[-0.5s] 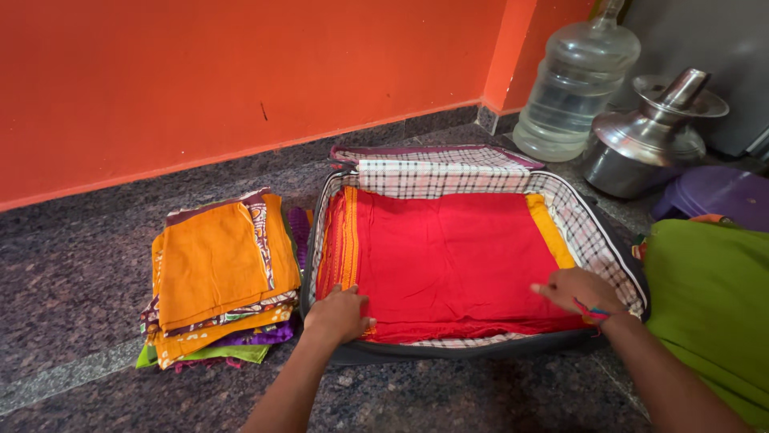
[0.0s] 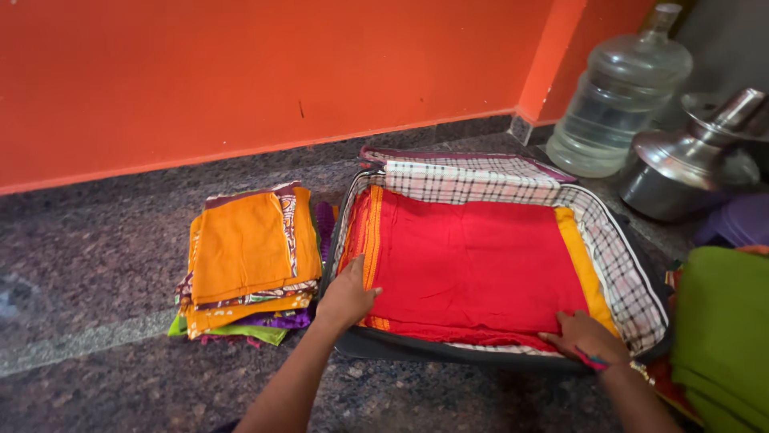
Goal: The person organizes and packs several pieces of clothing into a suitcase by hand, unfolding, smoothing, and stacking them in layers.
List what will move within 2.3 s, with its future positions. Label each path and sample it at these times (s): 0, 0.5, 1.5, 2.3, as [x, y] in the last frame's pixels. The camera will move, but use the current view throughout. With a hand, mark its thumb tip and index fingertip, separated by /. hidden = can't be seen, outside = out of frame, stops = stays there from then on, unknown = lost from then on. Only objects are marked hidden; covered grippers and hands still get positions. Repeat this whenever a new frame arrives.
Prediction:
red cloth with orange striped border: [463, 268] [477, 267] [479, 267] [456, 262]
left hand: [378, 291]/[356, 255] [377, 299]/[350, 267] [384, 295]/[372, 282] [378, 301]/[372, 273]

